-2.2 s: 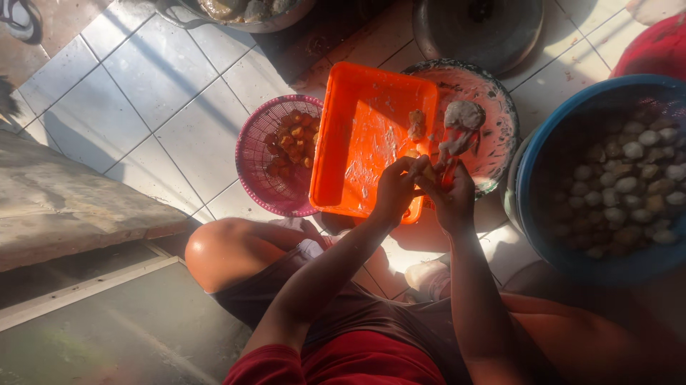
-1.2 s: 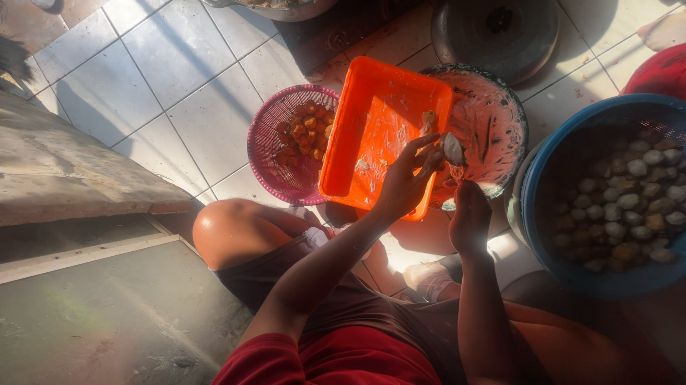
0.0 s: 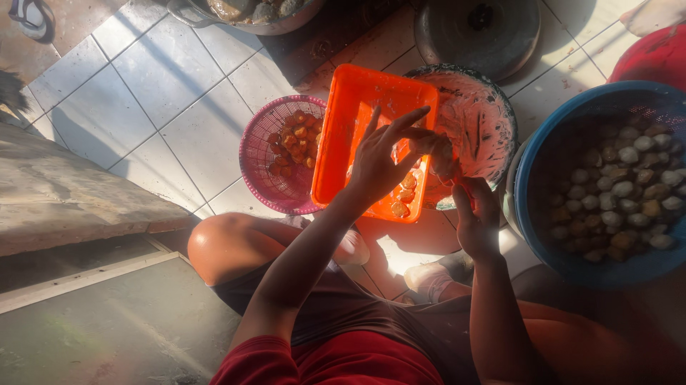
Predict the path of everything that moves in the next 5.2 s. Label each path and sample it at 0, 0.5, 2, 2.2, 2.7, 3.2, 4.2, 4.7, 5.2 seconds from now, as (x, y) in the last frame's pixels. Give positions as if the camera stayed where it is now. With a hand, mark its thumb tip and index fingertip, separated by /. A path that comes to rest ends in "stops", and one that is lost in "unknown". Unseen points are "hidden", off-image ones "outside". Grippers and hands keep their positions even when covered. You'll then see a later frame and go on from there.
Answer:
orange-red spatula: (454, 174) (490, 173) (476, 113) (478, 128) (466, 170) (468, 181) (474, 165) (477, 160) (480, 164)
fried tofu piece: (431, 145) (404, 154) (410, 159) stops
fried tofu piece: hidden hidden hidden (269, 147) (441, 184) (443, 202) (280, 143) hidden hidden
fried tofu piece: hidden hidden hidden hidden hidden hidden hidden (283, 137) (447, 177)
left hand: (427, 147)/(428, 113) (412, 163)/(399, 131) (311, 179)/(305, 177) (281, 147)/(276, 148) (423, 174)/(446, 167) (433, 192)/(455, 180) (299, 153)/(280, 142) (287, 131)/(279, 133) (438, 176)/(443, 171)
right hand: (455, 188)/(449, 184) (492, 185)/(466, 194) (474, 127)/(467, 127) (474, 146)/(468, 150) (427, 195)/(437, 184) (434, 209)/(440, 198) (446, 185)/(450, 177) (451, 182)/(452, 176) (452, 181)/(453, 181)

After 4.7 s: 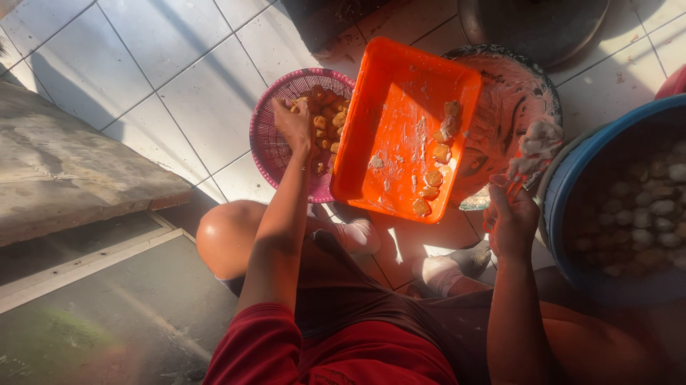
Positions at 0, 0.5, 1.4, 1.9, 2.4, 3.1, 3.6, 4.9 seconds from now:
orange-red spatula: (525, 167) (533, 176) (523, 187) (529, 199) (506, 202) (548, 193) (502, 148) (510, 175)
fried tofu piece: (297, 106) (494, 188) (499, 183) (507, 186) (504, 191) (455, 111) (467, 86) (467, 86)
fried tofu piece: hidden hidden hidden hidden hidden hidden (298, 127) (471, 191)
left hand: (304, 101)/(296, 104) (480, 181)/(485, 175) (482, 185)/(488, 135) (508, 204)/(506, 140) (489, 191)/(514, 158) (451, 110)/(420, 89) (312, 127)/(295, 115) (469, 188)/(466, 181)
right hand: (491, 188)/(491, 180) (498, 191)/(497, 190) (527, 211)/(522, 199) (529, 218)/(529, 206) (514, 225)/(505, 217) (550, 210)/(515, 208) (496, 155)/(494, 148) (469, 202)/(482, 198)

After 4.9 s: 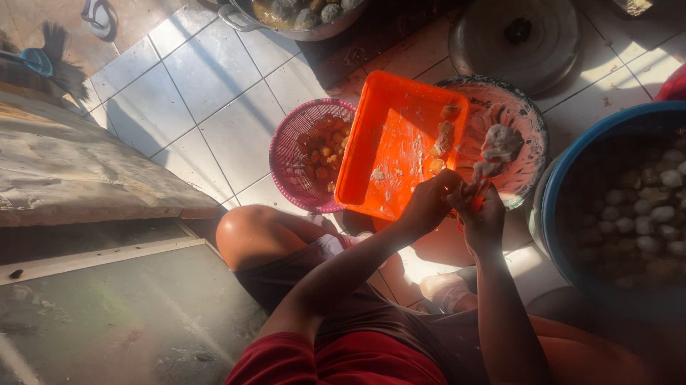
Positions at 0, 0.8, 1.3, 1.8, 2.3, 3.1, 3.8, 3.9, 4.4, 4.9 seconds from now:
orange-red spatula: (488, 171) (476, 177) (492, 182) (494, 188) (502, 174) (529, 169) (499, 141) (500, 131) (519, 148) (511, 173)
fried tofu piece: (459, 190) (455, 154) (470, 166) (449, 148) (424, 147) (443, 102) stops
fried tofu piece: hidden hidden hidden hidden hidden hidden hidden hidden (350, 119) (476, 190)
left hand: (454, 186)/(452, 181) (449, 159)/(442, 153) (459, 187)/(454, 139) (442, 151)/(446, 139) (429, 156)/(430, 148) (323, 140)/(316, 136) (331, 166)/(321, 156) (327, 164)/(318, 156) (346, 142)/(346, 124) (471, 202)/(468, 194)
right hand: (455, 197)/(467, 194) (478, 196)/(466, 204) (492, 197)/(493, 189) (493, 203)/(495, 195) (503, 193)/(479, 199) (526, 180)/(504, 181) (500, 144)/(493, 146) (502, 137)/(495, 138) (501, 160)/(501, 170) (478, 196)/(482, 191)

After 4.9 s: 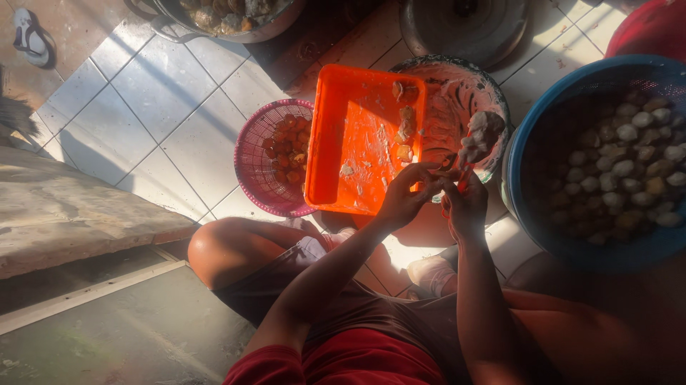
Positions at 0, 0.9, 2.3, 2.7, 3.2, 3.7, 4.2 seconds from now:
orange-red spatula: (472, 153) (440, 171) (448, 178) (485, 172) (494, 158) (460, 149) (471, 104)
fried tofu piece: (442, 174) (418, 150) (427, 166) (391, 157) (400, 106) stops
left hand: (437, 186)/(434, 179) (415, 150)/(414, 147) (418, 171)/(417, 154) (406, 159)/(397, 149) (357, 107)/(348, 95) (318, 174)/(300, 169) (298, 187)/(285, 184)
right hand: (443, 180)/(447, 175) (447, 190)/(438, 207) (457, 195)/(455, 193) (492, 186)/(467, 199) (495, 172)/(476, 172) (458, 150)/(457, 146) (476, 114)/(462, 121)

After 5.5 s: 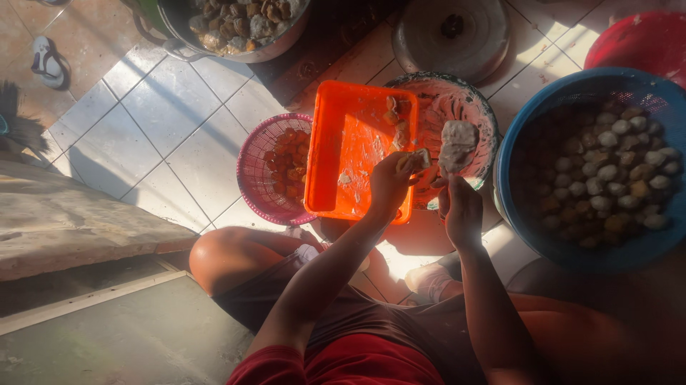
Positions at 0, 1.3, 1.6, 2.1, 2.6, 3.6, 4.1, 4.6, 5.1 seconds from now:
orange-red spatula: (451, 163) (466, 168) (448, 180) (435, 184) (486, 169) (479, 154) (482, 155) (467, 168) (462, 170)
fried tofu piece: (418, 160) (418, 154) (414, 148) (422, 158) (380, 144) (386, 130) stops
fried tofu piece: hidden hidden hidden hidden hidden hidden (274, 155) (433, 188) (435, 198)
left hand: (415, 158)/(420, 159) (423, 169)/(421, 144) (407, 158)/(412, 141) (423, 172)/(416, 145) (387, 151)/(377, 142) (293, 203)/(290, 201) (283, 160)/(281, 154) (425, 200)/(423, 176) (418, 197)/(424, 193)
right hand: (450, 180)/(435, 188) (472, 185)/(475, 177) (459, 195)/(461, 186) (443, 199)/(426, 213) (494, 184)/(470, 191) (485, 164)/(461, 171) (472, 176)/(462, 180) (433, 195)/(436, 190) (437, 192)/(436, 192)

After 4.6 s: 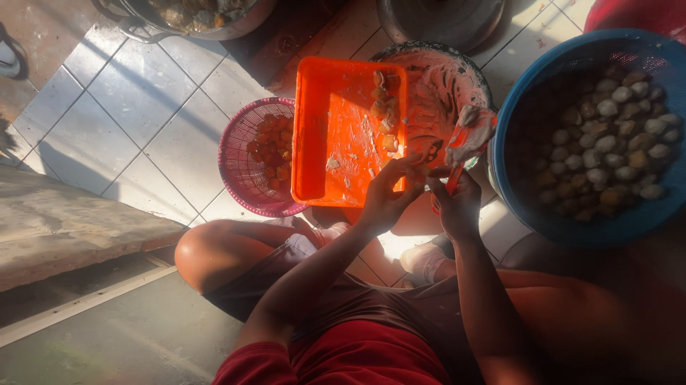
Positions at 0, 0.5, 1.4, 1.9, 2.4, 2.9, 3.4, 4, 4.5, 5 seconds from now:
orange-red spatula: (462, 150) (457, 152) (441, 166) (446, 171) (424, 176) (420, 180) (502, 151) (456, 140) (439, 125) (438, 80)
fried tofu piece: (427, 171) (430, 180) (424, 170) (413, 161) (397, 158) (405, 155) (380, 153) (386, 161) stops
left hand: (419, 184)/(417, 160) (412, 180)/(419, 176) (412, 194)/(412, 145) (418, 176)/(416, 151) (391, 138)/(397, 129) (409, 167)/(403, 144) (383, 158)/(377, 145) (280, 123)/(277, 119) (290, 179)/(280, 169) (269, 169)/(266, 167)
right hand: (427, 179)/(430, 174) (431, 176)/(430, 176) (442, 181)/(438, 175) (441, 185)/(442, 178) (433, 191)/(432, 181) (426, 197)/(413, 210) (504, 169)/(480, 177) (449, 149)/(447, 150) (442, 129)/(440, 124) (442, 99)/(437, 98)

